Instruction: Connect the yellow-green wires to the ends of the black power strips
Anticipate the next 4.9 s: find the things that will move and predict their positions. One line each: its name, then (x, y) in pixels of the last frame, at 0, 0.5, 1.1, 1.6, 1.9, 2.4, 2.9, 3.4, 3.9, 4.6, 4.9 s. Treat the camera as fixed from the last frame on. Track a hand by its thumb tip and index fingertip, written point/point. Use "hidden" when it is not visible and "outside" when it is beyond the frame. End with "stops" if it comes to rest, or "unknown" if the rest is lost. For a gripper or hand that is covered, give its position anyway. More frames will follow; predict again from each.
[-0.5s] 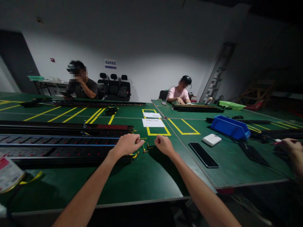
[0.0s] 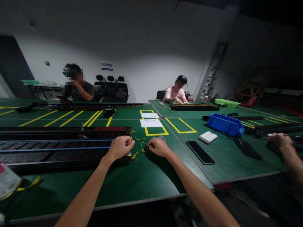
left hand: (133, 141)/(127, 147) (135, 146)/(129, 151) (136, 148)/(132, 152) (137, 148)/(137, 142) (136, 148)/(137, 143) (136, 148)/(137, 146) (134, 147)/(134, 148) (133, 148)/(133, 149) (133, 151)/(133, 152) (133, 150)/(133, 150) (133, 148)/(132, 151)
right hand: (150, 147)/(149, 148) (151, 146)/(149, 147) (150, 144)/(147, 145) (145, 146)/(142, 143) (143, 146)/(140, 143) (142, 146)/(140, 144) (139, 148)/(136, 144) (144, 146)/(140, 141) (143, 147)/(140, 142) (141, 153)/(138, 151) (138, 154)/(138, 153)

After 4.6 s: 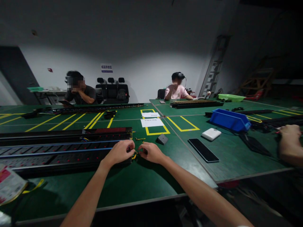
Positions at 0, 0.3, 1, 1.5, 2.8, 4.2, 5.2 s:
short yellow-green wire with metal terminals: (141, 150) (140, 151) (138, 153) (139, 152) (143, 148) stops
right hand: (141, 153)/(139, 151) (138, 154)/(139, 153) (138, 154)/(141, 155) (138, 154)/(140, 155) (145, 147)/(146, 148) (147, 139)/(148, 142) (145, 147)/(146, 147)

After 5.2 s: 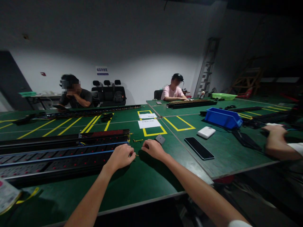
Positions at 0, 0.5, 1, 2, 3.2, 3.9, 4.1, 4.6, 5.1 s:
short yellow-green wire with metal terminals: (142, 148) (142, 148) (146, 144) (150, 141) (146, 147) (151, 148) (142, 141) (142, 142) (150, 150)
right hand: (143, 148)/(144, 148) (144, 150)/(143, 148) (145, 144)/(146, 144) (152, 136)/(151, 136) (147, 140)/(150, 142) (146, 143)/(149, 145) (146, 142)/(148, 144) (146, 141)/(149, 144) (145, 144)/(148, 147)

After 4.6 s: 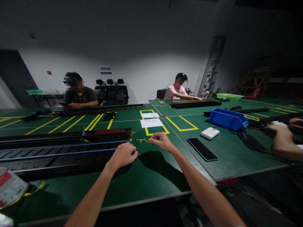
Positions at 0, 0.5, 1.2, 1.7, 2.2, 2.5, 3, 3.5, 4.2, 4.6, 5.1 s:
short yellow-green wire with metal terminals: (144, 141) (152, 150) (143, 139) (142, 143) (150, 147) (153, 152) (152, 149) (154, 153) (153, 148) (147, 153) (151, 151)
left hand: (136, 152)/(132, 156) (136, 152)/(133, 156) (136, 152)/(131, 157) (136, 152)/(131, 157) (136, 152)/(131, 157) (136, 152)/(131, 157) (136, 152)/(132, 157) (136, 152)/(132, 157) (136, 152)/(132, 157) (136, 152)/(132, 157) (133, 139)/(129, 150)

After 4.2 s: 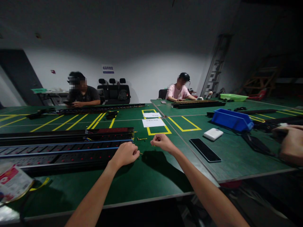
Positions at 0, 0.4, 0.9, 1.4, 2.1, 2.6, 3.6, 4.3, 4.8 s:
short yellow-green wire with metal terminals: (155, 148) (149, 152) (153, 151) (153, 152) (153, 152) (153, 152) (153, 152) (153, 152) (149, 150)
left hand: (138, 151)/(134, 156) (138, 151)/(134, 156) (135, 139)/(131, 149) (134, 140)/(130, 149) (134, 143)/(130, 153) stops
right hand: (151, 142)/(154, 144) (151, 144)/(154, 145) (152, 139)/(152, 141) (158, 141)/(157, 142) (156, 143)/(154, 144) (157, 143)/(153, 144) (157, 144)/(153, 144) (155, 140)/(153, 139) (151, 150)/(147, 151)

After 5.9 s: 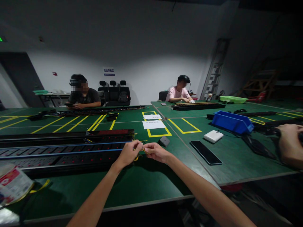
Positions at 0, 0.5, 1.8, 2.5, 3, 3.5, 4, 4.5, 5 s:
left hand: (143, 145)/(143, 150) (142, 147)/(143, 148) (143, 148)/(144, 148) (132, 141)/(134, 142) (139, 139)/(139, 143) (137, 137)/(136, 138) (133, 143)/(133, 143) (134, 144)/(133, 145) (135, 143)/(133, 146)

